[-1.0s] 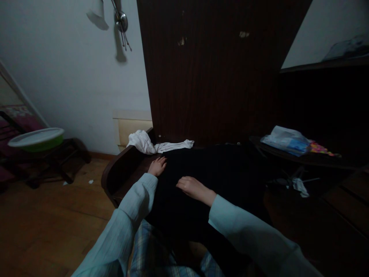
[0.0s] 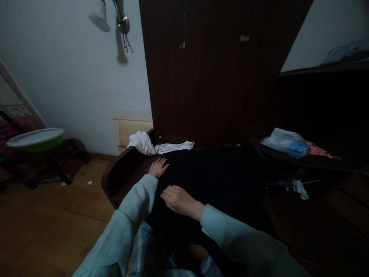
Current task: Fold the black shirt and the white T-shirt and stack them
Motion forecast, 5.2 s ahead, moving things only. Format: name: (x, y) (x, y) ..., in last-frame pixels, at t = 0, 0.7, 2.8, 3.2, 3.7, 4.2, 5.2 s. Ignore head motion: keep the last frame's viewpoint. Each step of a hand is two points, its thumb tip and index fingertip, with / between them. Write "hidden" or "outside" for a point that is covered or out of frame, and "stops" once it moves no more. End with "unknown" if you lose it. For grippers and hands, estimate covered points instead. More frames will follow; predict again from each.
black shirt: (210, 189) (206, 199) (207, 198) (207, 198) (207, 199) (204, 200) (202, 200)
right hand: (166, 201)/(163, 201) (193, 183)/(186, 181) (253, 158)/(257, 158) (264, 154)/(265, 152) (241, 163)/(238, 160) (223, 175)/(224, 167) (213, 173)/(213, 174)

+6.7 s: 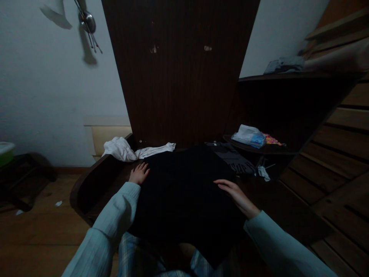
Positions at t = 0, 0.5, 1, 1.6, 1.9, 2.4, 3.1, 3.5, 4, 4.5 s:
right hand: (218, 184)/(214, 182) (210, 179)/(205, 178) (186, 178)/(186, 175) (169, 178)/(167, 175) (164, 185)/(161, 181) (165, 185)/(161, 181) (167, 172)/(171, 170) (169, 173)/(173, 171) (170, 169)/(166, 166) (169, 163)/(165, 158)

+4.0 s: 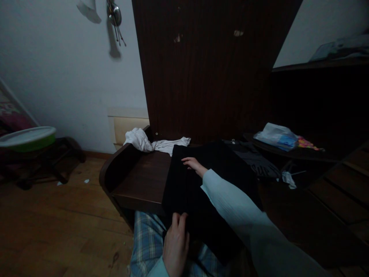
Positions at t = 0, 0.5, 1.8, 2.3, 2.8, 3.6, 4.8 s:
black shirt: (201, 200) (200, 199) (209, 199) (211, 196) (196, 199) (202, 202) (201, 204)
left hand: (181, 233)/(187, 216) (193, 230)/(200, 214) (182, 190)/(181, 180) (205, 180)/(209, 173) unknown
right hand: (184, 163)/(180, 160) (183, 157)/(180, 152) (218, 149)/(219, 144) (225, 154)/(226, 152) (189, 161)/(191, 162) (245, 225)/(250, 233) (218, 230)/(219, 234)

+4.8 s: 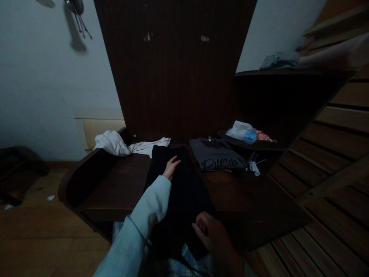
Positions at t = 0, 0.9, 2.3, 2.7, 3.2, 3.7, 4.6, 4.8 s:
black shirt: (180, 202) (169, 201) (170, 198) (171, 197) (172, 205) (166, 189) (170, 202) (165, 198)
left hand: (180, 160)/(177, 155) (170, 161)/(168, 159) (171, 163)/(169, 154) (176, 166)/(175, 164) (184, 173)/(182, 166) (191, 171)/(193, 168) (178, 188)/(177, 187) (185, 208)/(185, 205)
right hand: (196, 223)/(196, 227) (192, 217)/(185, 209) (167, 150)/(169, 148) (169, 147)/(171, 152) (171, 165)/(176, 163) (190, 149)/(189, 151) (171, 158)/(171, 158) (170, 161)/(170, 162)

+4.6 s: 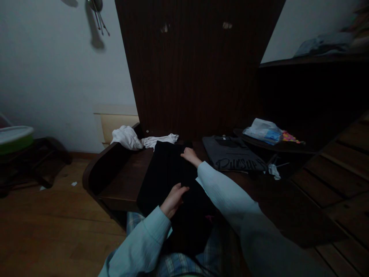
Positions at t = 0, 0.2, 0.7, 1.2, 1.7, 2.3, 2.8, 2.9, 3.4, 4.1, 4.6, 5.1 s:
black shirt: (182, 200) (177, 195) (174, 194) (177, 186) (177, 198) stops
left hand: (191, 187)/(189, 185) (199, 208)/(198, 205) (185, 215)/(183, 215) (180, 196)/(180, 198) (165, 191)/(163, 193) (172, 192)/(173, 194) (181, 181)/(180, 175) (182, 181)/(182, 173) (181, 181)/(181, 172) (181, 181)/(180, 169) (179, 178)/(181, 173) (179, 178)/(180, 173)
right hand: (183, 156)/(183, 156) (182, 159)/(182, 159) (179, 157)/(181, 155) (179, 154)/(178, 156) (167, 158)/(168, 158) (174, 156)/(171, 154) (172, 155)/(170, 151) (176, 151)/(175, 147) (183, 155)/(179, 153) (182, 156)/(175, 153) (179, 154)/(173, 154) (173, 153)/(168, 151)

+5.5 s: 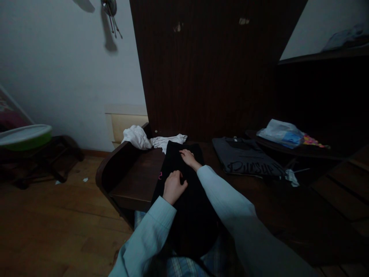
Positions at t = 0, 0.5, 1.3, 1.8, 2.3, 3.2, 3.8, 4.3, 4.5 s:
black shirt: (187, 200) (187, 199) (187, 201) (191, 200) (191, 201) (188, 198) (193, 194) stops
left hand: (184, 180)/(182, 178) (184, 180)/(182, 181) (179, 185)/(183, 181) (186, 196)/(186, 196) (187, 196)/(187, 199) (190, 186)/(191, 178) (192, 162)/(195, 158) (192, 155)/(194, 152) (191, 157)/(193, 151)

